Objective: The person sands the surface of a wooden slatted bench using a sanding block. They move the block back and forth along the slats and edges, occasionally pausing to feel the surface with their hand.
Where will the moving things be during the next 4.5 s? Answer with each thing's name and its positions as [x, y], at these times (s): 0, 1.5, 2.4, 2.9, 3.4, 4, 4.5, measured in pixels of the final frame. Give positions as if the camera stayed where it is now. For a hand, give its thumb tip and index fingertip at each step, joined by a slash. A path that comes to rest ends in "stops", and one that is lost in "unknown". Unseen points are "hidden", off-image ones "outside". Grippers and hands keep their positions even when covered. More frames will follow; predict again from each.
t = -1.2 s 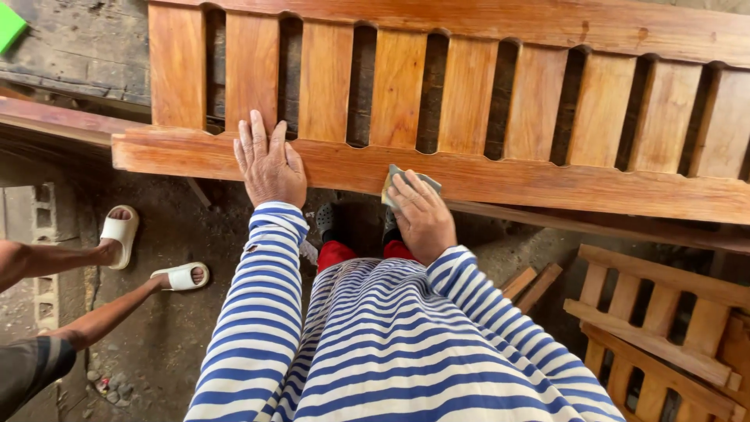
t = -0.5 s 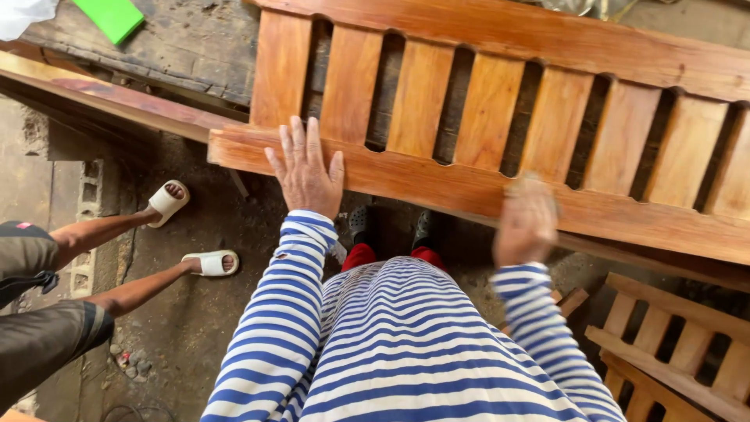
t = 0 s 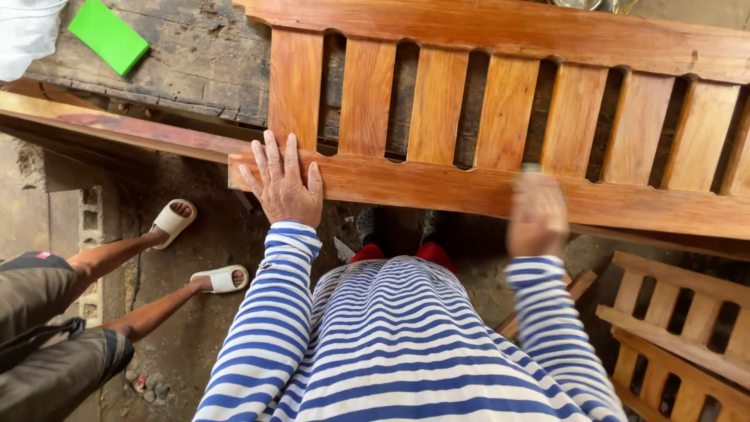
grey sanding block: [532, 177] [458, 188] [637, 204] outside [683, 206] [672, 212] outside
left hand: [314, 166]/[290, 137] [312, 169]/[294, 138] [528, 152]/[528, 114] [533, 147]/[530, 113] [521, 149]/[527, 116] [522, 152]/[534, 117] [527, 154]/[536, 117]
right hand: [515, 189]/[518, 179] [445, 194]/[451, 182] [623, 209]/[634, 204] outside [668, 207]/[671, 201] [658, 212]/[673, 199] outside

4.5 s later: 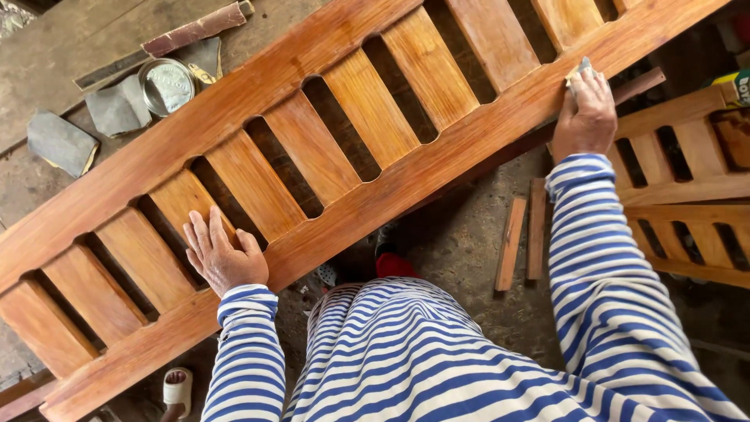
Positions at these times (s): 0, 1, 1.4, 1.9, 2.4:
grey sanding block: [580, 74] [430, 175] [566, 84] [392, 200] [545, 92]
right hand: [570, 93]/[570, 76] [423, 184]/[422, 174] [551, 90]/[546, 93] [385, 215]/[380, 207] [531, 101]/[532, 107]

